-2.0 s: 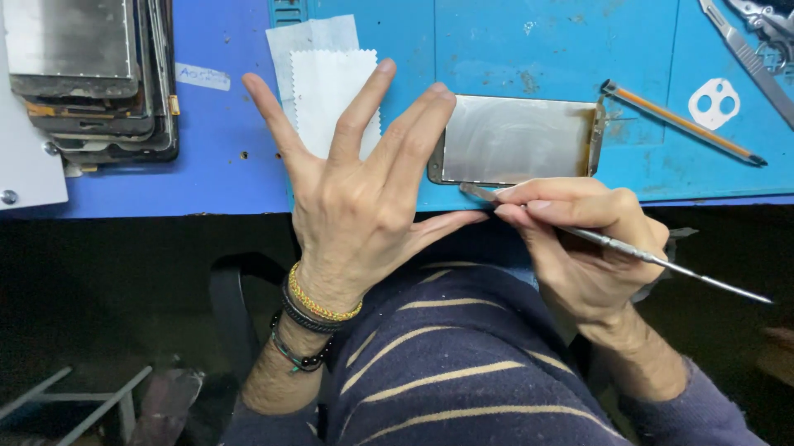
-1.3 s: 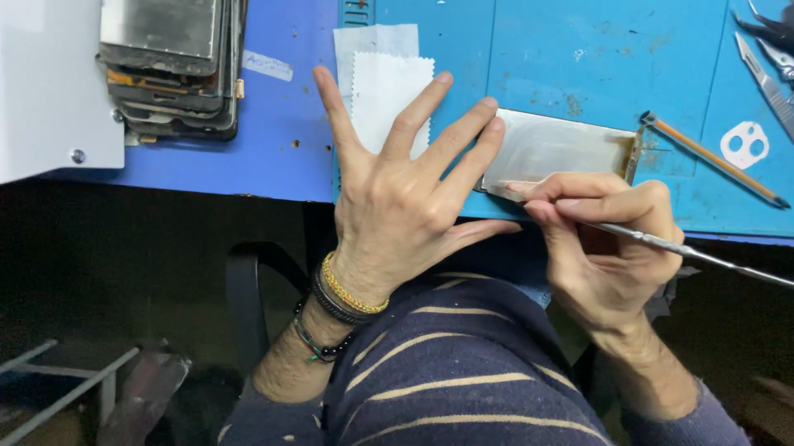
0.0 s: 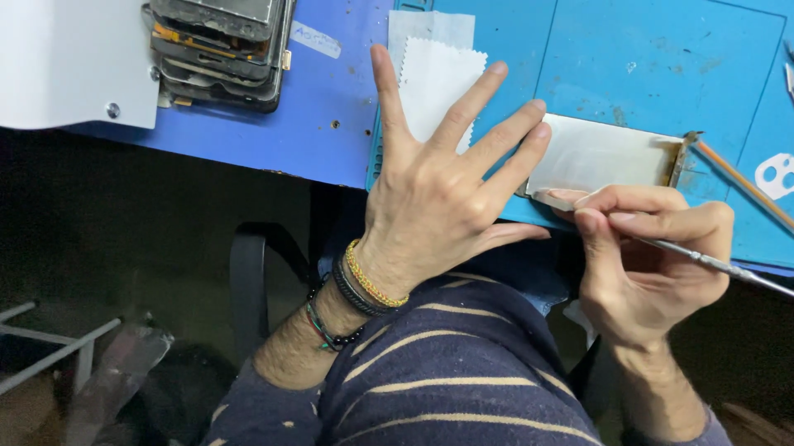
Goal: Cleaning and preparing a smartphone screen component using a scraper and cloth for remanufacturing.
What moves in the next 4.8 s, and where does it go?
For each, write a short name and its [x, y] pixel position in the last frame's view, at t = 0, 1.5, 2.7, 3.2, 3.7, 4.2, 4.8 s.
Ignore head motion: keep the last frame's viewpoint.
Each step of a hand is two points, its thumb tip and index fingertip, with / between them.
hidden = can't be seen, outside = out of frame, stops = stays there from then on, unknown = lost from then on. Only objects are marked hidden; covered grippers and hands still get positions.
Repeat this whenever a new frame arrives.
double-ended metal scraper: [690, 254] outside [793, 142] [773, 145] [751, 147] stops
smartphone screen with orange flex cable: [599, 164] [649, 169] [649, 169] [631, 160] [618, 164] [599, 161] [582, 169]
left hand: [535, 234]/[540, 132] [596, 241]/[565, 117] [574, 222]/[544, 141] [662, 271]/[700, 154] [649, 241]/[656, 147] [650, 241]/[649, 142] [640, 243]/[654, 140]
right hand: [576, 202]/[627, 223] outside outside unknown

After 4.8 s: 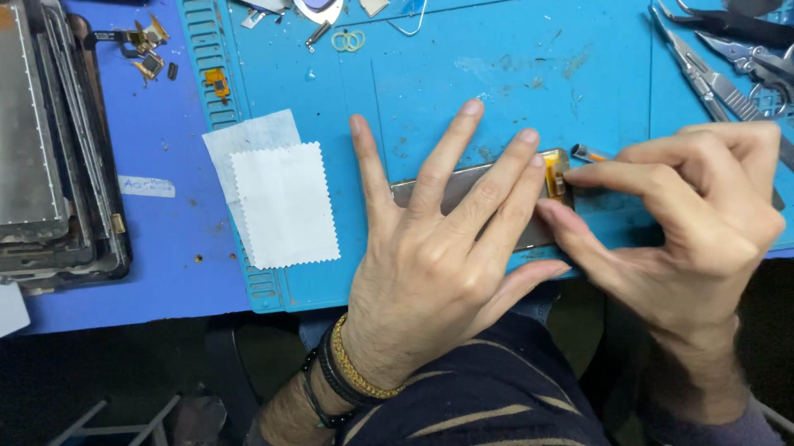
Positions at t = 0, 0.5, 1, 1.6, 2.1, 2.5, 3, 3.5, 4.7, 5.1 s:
smartphone screen with orange flex cable: [478, 209] [479, 209] [478, 209] [472, 207] [475, 207] [471, 207] [469, 211] [462, 221] stops
left hand: [561, 279]/[541, 165] [558, 279]/[532, 168] [557, 277]/[540, 177] [558, 324]/[561, 198] [553, 328]/[573, 211] [550, 331]/[568, 224] [541, 339]/[572, 233] [537, 343]/[564, 241] [525, 338]/[564, 240] [525, 338]/[559, 240]
right hand: [569, 196]/[600, 169] [602, 187]/[612, 177] [606, 187]/[614, 178] [599, 183]/[604, 176] [606, 182]/[612, 176] [605, 179]/[612, 174] [600, 191]/[599, 173] [579, 235]/[564, 209] [582, 218]/[580, 195] [563, 224]/[569, 205]

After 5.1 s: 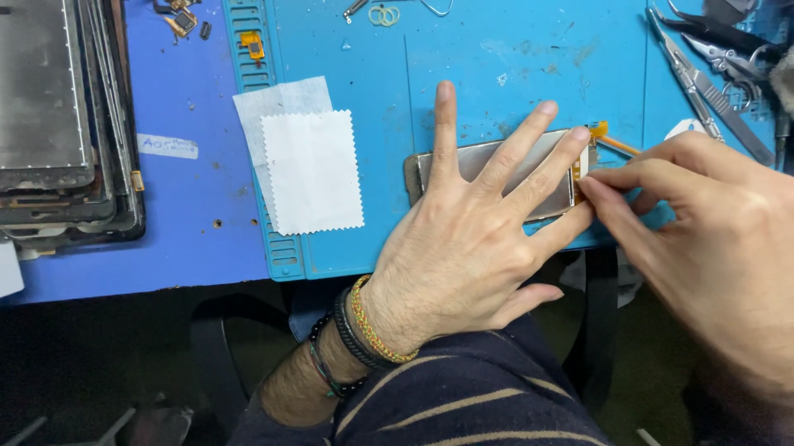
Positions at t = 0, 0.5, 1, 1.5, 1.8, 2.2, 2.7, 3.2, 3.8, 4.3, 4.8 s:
double-ended metal scraper: [697, 105] [697, 105] [697, 105] [697, 105] [697, 105] [721, 63] outside [777, 276] [650, 308] [671, 308] [693, 292]
smartphone screen with orange flex cable: [496, 182] [496, 179] [499, 177] [508, 167] [515, 168] [530, 173] [523, 181] [503, 175] stops
orange ballpoint pen: [630, 151] [630, 151] [694, 153] [689, 121] stops
left hand: [551, 299]/[590, 199] [554, 301]/[594, 201] [557, 305]/[599, 209] [574, 296]/[620, 206] [574, 297]/[624, 208] [583, 299]/[639, 208] [578, 297]/[628, 206] [565, 297]/[613, 202] [559, 288]/[591, 197] [560, 287]/[595, 195] [558, 288]/[590, 200]
right hand: [593, 184]/[600, 164] [648, 175]/[658, 155] [686, 176]/[709, 155] outside [765, 111]/[788, 99] [725, 85]/[753, 82] outside [692, 213]/[732, 213] [596, 220]/[606, 212] [605, 221]/[615, 215] [616, 213]/[630, 208]

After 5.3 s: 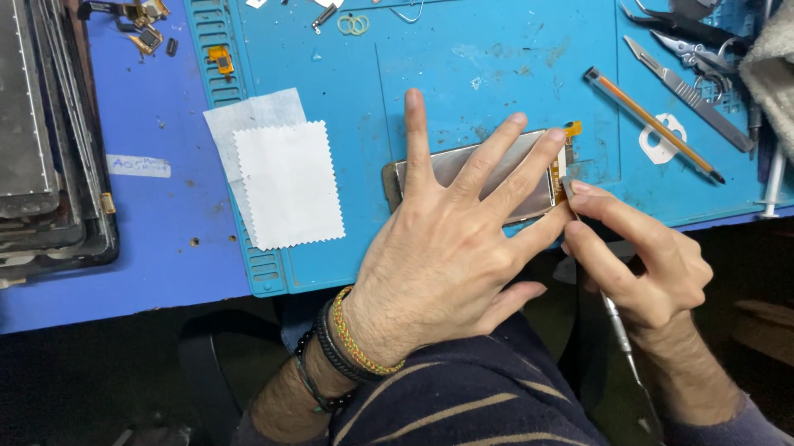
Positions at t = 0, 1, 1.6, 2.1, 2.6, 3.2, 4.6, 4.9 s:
double-ended metal scraper: [610, 307] [604, 309] [652, 303] [652, 307] [647, 308] [671, 286] outside [736, 284]
smartphone screen with orange flex cable: [476, 185] [476, 187] [476, 186] [477, 187] [476, 188] [476, 188] [492, 185] [505, 194]
small white adhesive backing strip: [563, 162] [563, 162] [563, 162] [563, 162] [563, 162] [560, 165] [694, 254] hidden
left hand: [538, 297]/[563, 205] [536, 296]/[560, 209] [537, 298]/[568, 209] [538, 299]/[573, 204] [536, 299]/[571, 206] [536, 299]/[573, 206] [556, 301]/[599, 222] [569, 305]/[613, 226]
right hand: [562, 236]/[569, 224] [557, 236]/[565, 226] [581, 220]/[597, 224] [588, 227]/[600, 220] [582, 229]/[594, 226] [579, 214]/[596, 191] outside [699, 306]/[696, 290]

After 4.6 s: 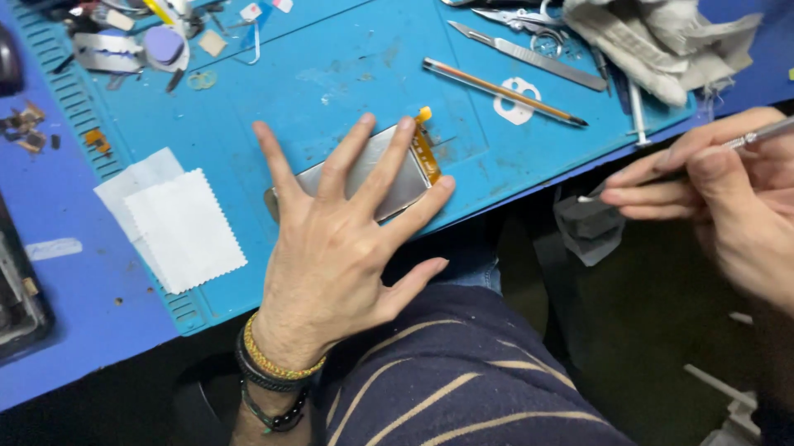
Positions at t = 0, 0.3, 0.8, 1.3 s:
double-ended metal scraper: [732, 145] [651, 215] [643, 227] [639, 234]
smartphone screen with orange flex cable: [355, 190] [366, 194] [354, 207] [346, 204]
left hand: [448, 274]/[453, 194] [459, 274]/[464, 195] [451, 271]/[446, 182] [380, 217]/[373, 191]
right hand: [719, 144]/[685, 151] [625, 244]/[621, 231] [639, 208]/[641, 206] [674, 235]/[677, 237]

